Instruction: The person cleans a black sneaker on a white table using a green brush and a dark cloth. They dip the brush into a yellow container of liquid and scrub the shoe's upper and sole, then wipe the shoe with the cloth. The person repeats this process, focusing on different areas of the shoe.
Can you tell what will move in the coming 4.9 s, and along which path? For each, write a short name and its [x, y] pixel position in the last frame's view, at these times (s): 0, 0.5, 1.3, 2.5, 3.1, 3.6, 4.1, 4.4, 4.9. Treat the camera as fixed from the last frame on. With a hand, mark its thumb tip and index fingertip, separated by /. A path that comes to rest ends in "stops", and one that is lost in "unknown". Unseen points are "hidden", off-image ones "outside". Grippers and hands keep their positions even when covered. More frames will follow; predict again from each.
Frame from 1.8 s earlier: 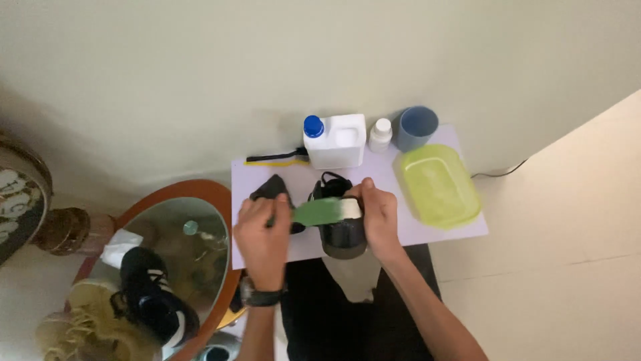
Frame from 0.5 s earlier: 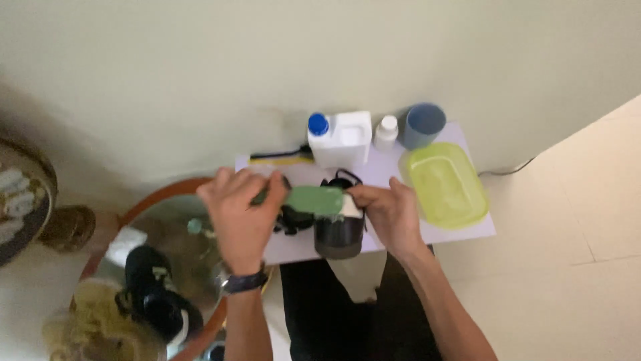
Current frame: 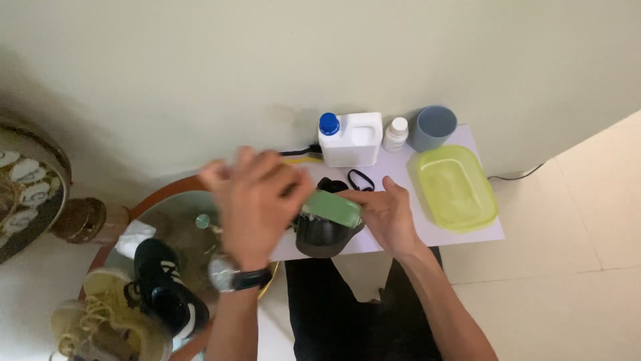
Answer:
green brush: [325, 205] [327, 209] [321, 203] [325, 186] [346, 213] [342, 210] [332, 202] stops
left hand: [251, 169]/[262, 192] [295, 167]/[296, 192] [305, 171]/[302, 179] [290, 121]/[275, 148] [326, 165]/[309, 181] [319, 162]/[309, 177] [308, 163]/[296, 182] [312, 159]/[299, 180] [313, 156]/[295, 179]
right hand: [386, 176]/[329, 197] [372, 173]/[319, 191] [378, 168]/[321, 179] [395, 172]/[334, 186] [401, 179]/[342, 193] [402, 184]/[345, 195] [401, 184]/[344, 191] [400, 184]/[337, 191] [402, 184]/[345, 193]

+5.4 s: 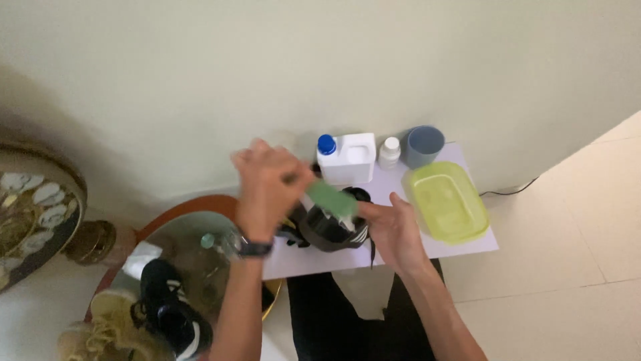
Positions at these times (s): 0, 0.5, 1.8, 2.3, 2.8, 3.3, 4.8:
black sneaker with white stripes: [335, 222] [338, 223] [343, 222] [336, 222] [349, 227] [359, 235] [363, 248]
green brush: [325, 195] [331, 197] [346, 231] [330, 186] [328, 195] [336, 212] [351, 237]
left hand: [310, 163]/[296, 185] [320, 162]/[308, 179] [336, 186]/[333, 194] [321, 159]/[307, 172] [317, 172]/[299, 201] [323, 196]/[314, 217] [335, 216]/[319, 241]
right hand: [400, 196]/[350, 204] [408, 195]/[350, 203] [391, 192]/[337, 197] [404, 199]/[354, 205] [404, 212]/[366, 214] [388, 220]/[378, 234] [396, 235]/[386, 250]

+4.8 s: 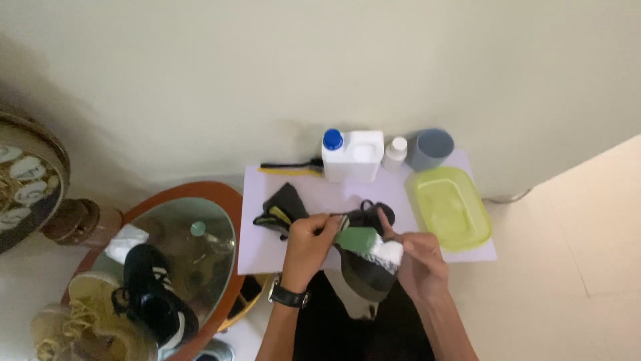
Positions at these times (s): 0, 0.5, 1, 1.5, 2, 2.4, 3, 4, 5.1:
black sneaker with white stripes: [368, 252] [368, 252] [354, 227] [341, 204] [339, 204] [337, 216] [336, 222] [344, 224] [367, 242]
green brush: [353, 238] [344, 236] [350, 238] [342, 235] [347, 238] [338, 221] [345, 196] [336, 187] [344, 224]
left hand: [337, 214]/[318, 240] [329, 209]/[321, 239] [353, 198]/[341, 216] [345, 209]/[340, 222] [337, 218]/[346, 211] [342, 186]/[331, 190] [339, 152]/[309, 155] [329, 167]/[311, 185] [328, 209]/[324, 233]
right hand: [403, 241]/[392, 256] [397, 236]/[398, 260] [395, 220]/[351, 217] [392, 210]/[355, 197] [392, 209]/[352, 194] [392, 209]/[349, 195] [407, 214]/[360, 215] [413, 215]/[371, 214] [404, 239]/[399, 228]

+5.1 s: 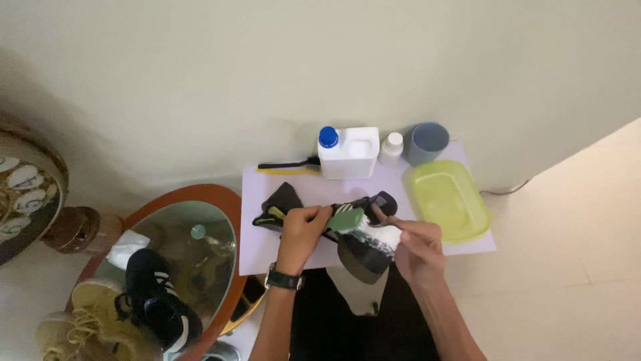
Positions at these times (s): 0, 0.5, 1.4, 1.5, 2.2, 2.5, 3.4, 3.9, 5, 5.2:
black sneaker with white stripes: [366, 237] [365, 243] [354, 231] [356, 228] [372, 238] [371, 237] [368, 232] [357, 226] [350, 222] [350, 219]
green brush: [343, 220] [342, 223] [354, 251] [328, 221] [362, 246] [362, 242] [361, 242] [350, 253] [318, 210] [325, 215]
left hand: [326, 206]/[323, 229] [325, 210]/[324, 233] [334, 201]/[314, 224] [319, 196]/[305, 218] [341, 214]/[340, 243] [334, 225]/[346, 246] [334, 215]/[334, 239] [329, 208]/[315, 221] [309, 191]/[305, 214] [317, 201]/[314, 221]
right hand: [402, 233]/[397, 222] [403, 243]/[391, 240] [381, 223]/[367, 218] [386, 222]/[375, 216] [410, 228]/[399, 228] [412, 227]/[401, 228] [403, 224]/[395, 219] [375, 215]/[366, 215] [373, 203]/[363, 210] [373, 207]/[369, 213]

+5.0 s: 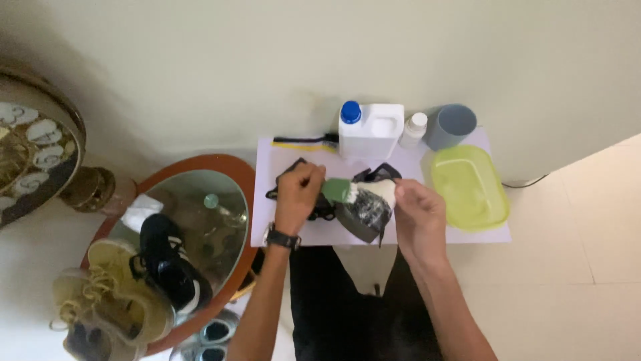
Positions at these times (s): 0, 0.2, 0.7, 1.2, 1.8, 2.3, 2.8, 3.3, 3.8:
black sneaker with white stripes: [367, 204] [366, 201] [371, 204] [380, 205] [382, 231] [386, 222] stops
green brush: [335, 190] [341, 196] [359, 210] [320, 178] [444, 177] [454, 187] stops
left hand: [327, 170]/[321, 193] [334, 181]/[330, 201] [344, 176]/[330, 205] [300, 177]/[309, 196] [426, 183]/[423, 176] [443, 189]/[441, 183] [406, 165]/[409, 147] [328, 222]/[312, 183] [277, 184]/[289, 180]
right hand: [395, 185]/[384, 191] [395, 189]/[389, 195] [401, 192]/[395, 198] [404, 195]/[399, 189] [404, 274]/[395, 270] [468, 220]/[463, 214] [440, 213]/[432, 200] [322, 207]/[315, 198] [293, 189]/[295, 170]

